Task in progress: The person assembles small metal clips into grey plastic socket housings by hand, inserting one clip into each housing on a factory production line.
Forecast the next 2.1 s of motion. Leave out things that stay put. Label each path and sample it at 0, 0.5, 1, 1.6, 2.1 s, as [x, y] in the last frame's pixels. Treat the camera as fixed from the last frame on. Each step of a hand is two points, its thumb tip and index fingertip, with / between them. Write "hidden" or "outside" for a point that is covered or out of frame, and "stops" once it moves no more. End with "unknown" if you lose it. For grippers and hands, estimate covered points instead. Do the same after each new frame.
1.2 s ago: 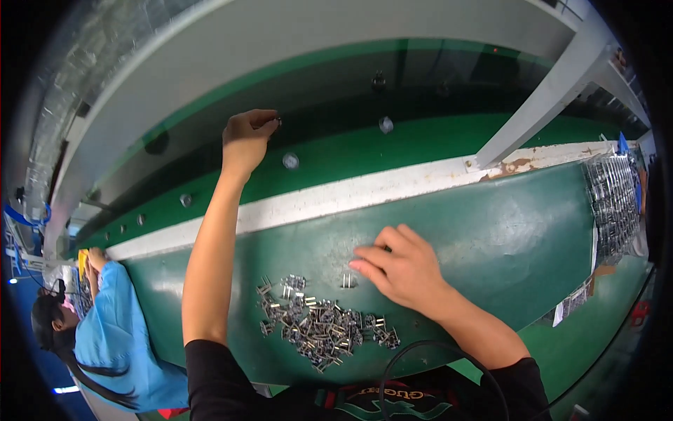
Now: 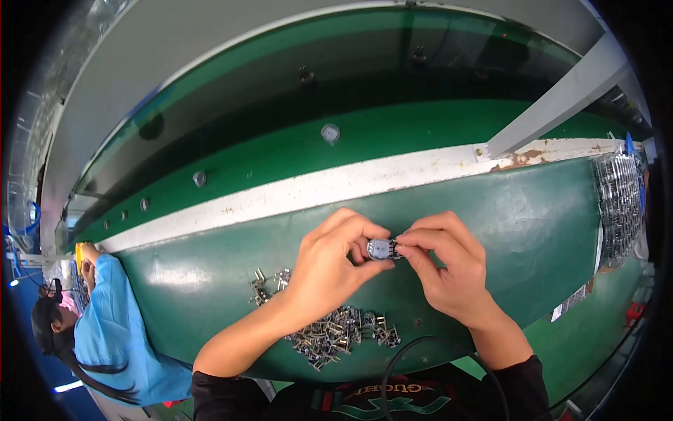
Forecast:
grey plastic socket housing: [379, 249] [364, 273] [344, 237] [310, 129] [293, 75]
grey plastic socket housing: [330, 134] [330, 134] [330, 134] [330, 134] [405, 132]
two-pronged metal clip: [394, 249] [375, 273] [344, 229] [311, 126] [293, 72]
two-pronged metal clip: [342, 280] [342, 280] [342, 280] [348, 287] [376, 254]
left hand: [383, 264]/[383, 232] [383, 285]/[379, 261] [336, 227]/[344, 216] [293, 69]/[286, 61] [398, 150]/[396, 127]
right hand: [403, 246]/[407, 238] [382, 271]/[381, 265] [381, 264]/[366, 248] [344, 293]/[343, 277] [382, 255]/[379, 249]

